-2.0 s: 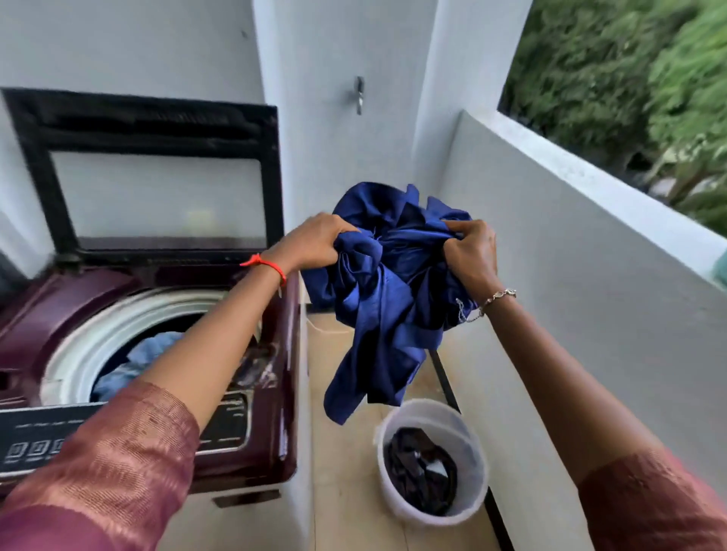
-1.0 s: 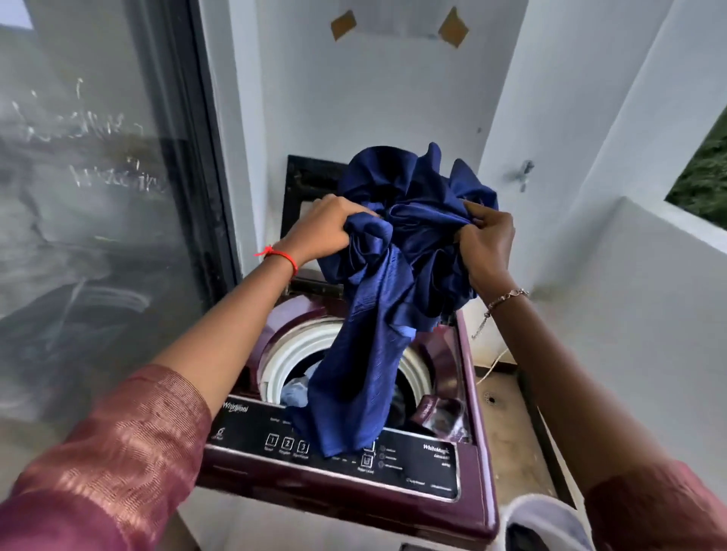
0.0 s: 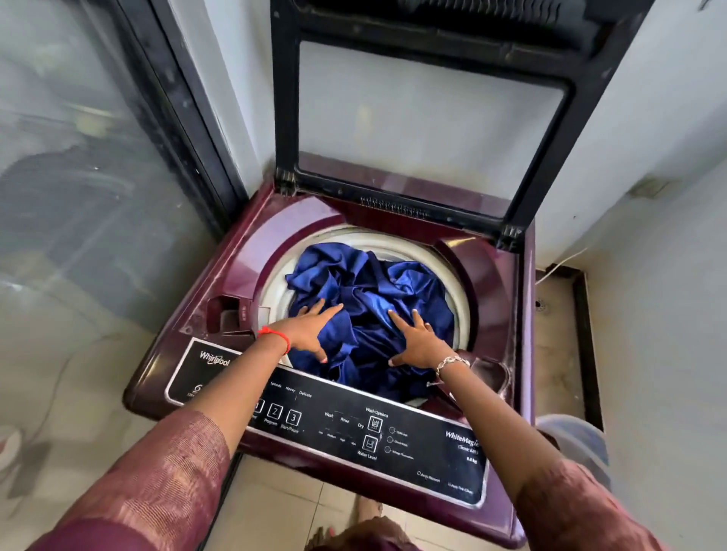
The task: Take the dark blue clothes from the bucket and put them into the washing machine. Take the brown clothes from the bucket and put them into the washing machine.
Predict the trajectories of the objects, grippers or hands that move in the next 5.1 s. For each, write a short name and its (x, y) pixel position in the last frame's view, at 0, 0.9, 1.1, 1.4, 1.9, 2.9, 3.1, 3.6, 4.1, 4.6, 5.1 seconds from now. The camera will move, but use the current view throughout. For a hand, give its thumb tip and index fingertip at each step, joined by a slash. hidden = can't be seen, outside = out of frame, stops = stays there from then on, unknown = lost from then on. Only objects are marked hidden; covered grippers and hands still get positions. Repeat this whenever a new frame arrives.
dark blue satin clothes: (361, 307) (349, 283) stops
brown clothes: (543, 474) (543, 474) (543, 474) (543, 474) (543, 474) (543, 474) (543, 474) (550, 476) (647, 494) outside outside
left hand: (321, 362)/(340, 303) (584, 466)/(605, 425) (679, 544)/(699, 493) outside outside (510, 463)/(548, 456) (500, 472)/(541, 460) (528, 456)/(541, 462) (604, 462)/(627, 469) outside outside
right hand: (390, 366)/(390, 309) (597, 467)/(595, 457) (679, 541)/(674, 535) outside outside (521, 504)/(553, 473) (516, 500)/(544, 469) (550, 490)/(543, 471) (651, 511)/(632, 482) outside outside

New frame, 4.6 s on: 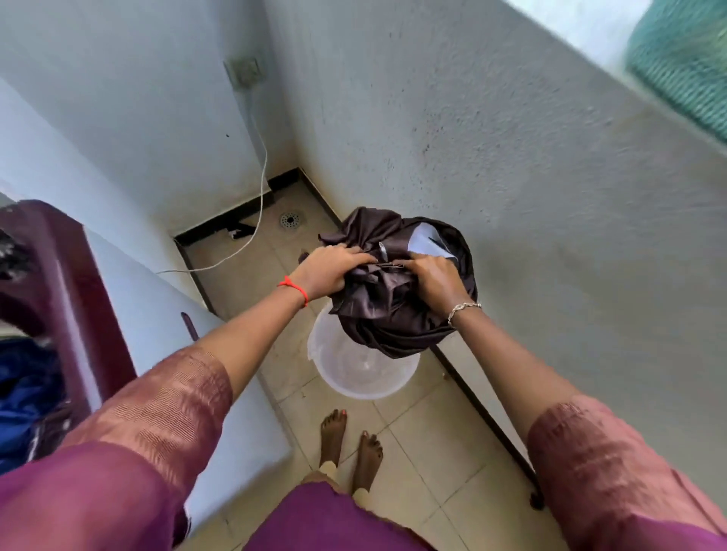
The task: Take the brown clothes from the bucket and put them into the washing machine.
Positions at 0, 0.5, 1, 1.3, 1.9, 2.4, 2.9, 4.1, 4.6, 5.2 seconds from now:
brown clothes: (392, 282) (368, 257) (187, 301) outside outside outside outside outside outside outside
left hand: (339, 273)/(371, 258) (284, 231)/(329, 199) (58, 262)/(101, 206) outside outside outside outside outside outside outside
right hand: (414, 273)/(389, 261) (395, 218)/(351, 199) (199, 211)/(147, 203) outside outside outside outside (21, 479)/outside outside outside

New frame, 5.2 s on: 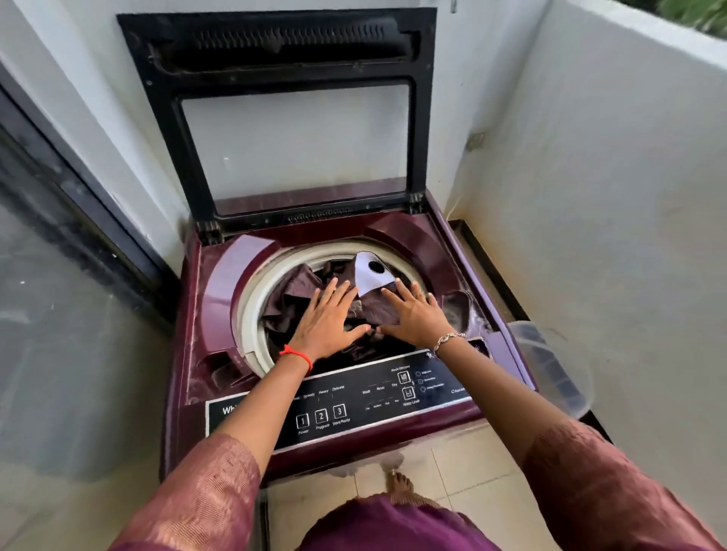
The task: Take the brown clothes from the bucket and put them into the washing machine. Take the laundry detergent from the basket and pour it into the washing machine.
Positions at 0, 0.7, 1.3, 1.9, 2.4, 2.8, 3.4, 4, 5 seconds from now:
orange Tide detergent packet: hidden outside outside outside outside outside outside outside (412, 206)
metal spoon: hidden outside outside outside outside outside outside outside (366, 154)
left hand: (368, 322)/(355, 282) (602, 302)/(605, 263) outside outside outside outside outside outside (395, 174)/(400, 172)
right hand: (375, 326)/(383, 284) (615, 304)/(633, 288) outside outside outside outside outside outside (438, 187)/(431, 186)

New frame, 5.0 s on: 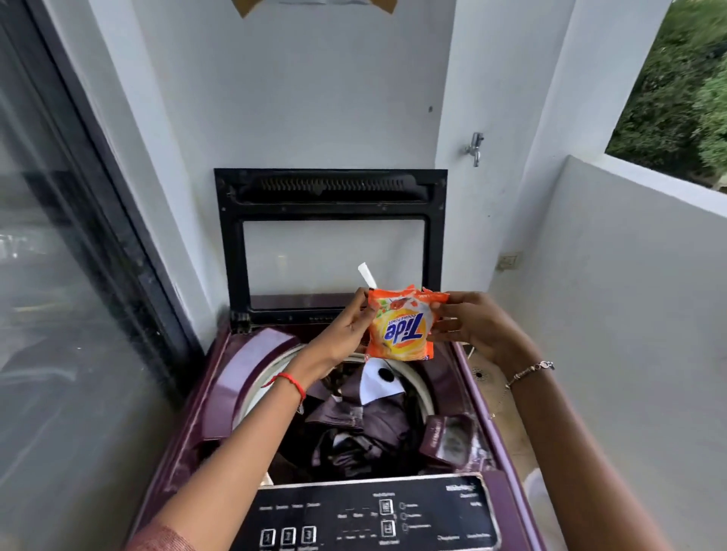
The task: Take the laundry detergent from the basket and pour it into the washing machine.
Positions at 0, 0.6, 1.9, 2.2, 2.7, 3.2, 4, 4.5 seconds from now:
orange Tide detergent packet: (403, 324) (376, 357) (357, 362) (360, 352) (361, 359) (368, 372) (383, 362) (400, 370)
metal spoon: (368, 276) (339, 359) (387, 354) (387, 340) (388, 346) (394, 378) (425, 367) (448, 374)
left hand: (385, 297)/(392, 295) (369, 324)/(395, 373) (340, 346)/(367, 354) (343, 349)/(367, 350) (343, 351)/(365, 351) (342, 357)/(363, 362) (357, 347)/(383, 357) (377, 358)/(402, 370)
right hand: (430, 309)/(423, 309) (389, 327)/(378, 332) (402, 349)/(403, 362) (406, 335)/(404, 343) (410, 354)/(418, 362) (404, 378)/(403, 382) (451, 369)/(447, 370) (488, 378)/(488, 380)

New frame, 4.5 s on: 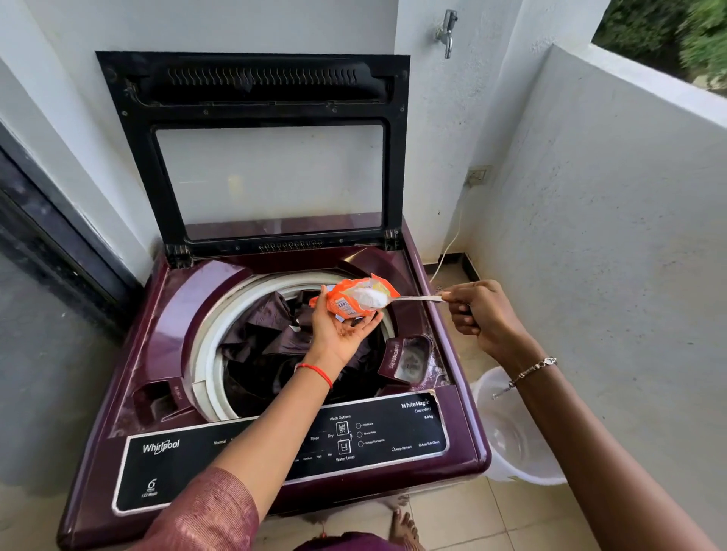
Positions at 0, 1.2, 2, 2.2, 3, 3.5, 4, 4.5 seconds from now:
orange Tide detergent packet: (357, 296) (365, 310) (361, 309) (360, 306) (370, 303) (367, 298) (364, 304) (364, 312)
metal spoon: (403, 299) (443, 352) (441, 321) (433, 286) (399, 313) (415, 309) (444, 330) (444, 357)
left hand: (331, 285)/(359, 296) (340, 299)/(363, 307) (335, 299)/(360, 307) (333, 297)/(358, 304) (344, 282)/(366, 292) (339, 282)/(363, 292) (337, 291)/(362, 298) (333, 298)/(358, 307)
right hand: (444, 300)/(444, 303) (481, 351)/(470, 358) (471, 317)/(467, 329) (475, 285)/(466, 285) (405, 319)/(400, 324) (450, 322)/(441, 320) (488, 343)/(477, 342) (477, 355)/(462, 370)

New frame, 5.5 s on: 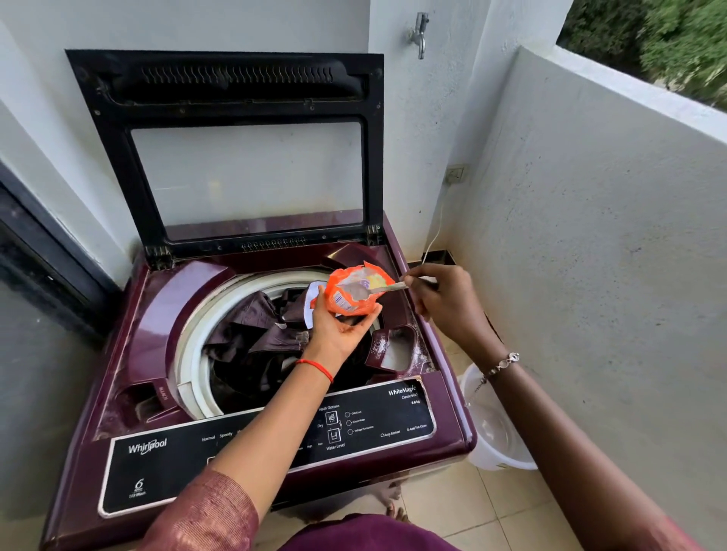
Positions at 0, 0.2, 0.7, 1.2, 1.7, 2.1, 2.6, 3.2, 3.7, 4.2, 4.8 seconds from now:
orange Tide detergent packet: (358, 290) (356, 285) (393, 276) (551, 279) outside outside outside outside outside outside outside
metal spoon: (386, 287) (408, 274) (439, 255) (590, 281) outside outside outside outside outside outside outside
left hand: (329, 282)/(357, 288) (331, 276)/(360, 284) (351, 279)/(371, 304) (548, 332)/(530, 267) outside outside outside outside outside outside outside
right hand: (408, 278)/(401, 280) (381, 289)/(405, 240) (402, 281)/(406, 279) (546, 291)/(550, 289) outside outside outside outside outside outside outside

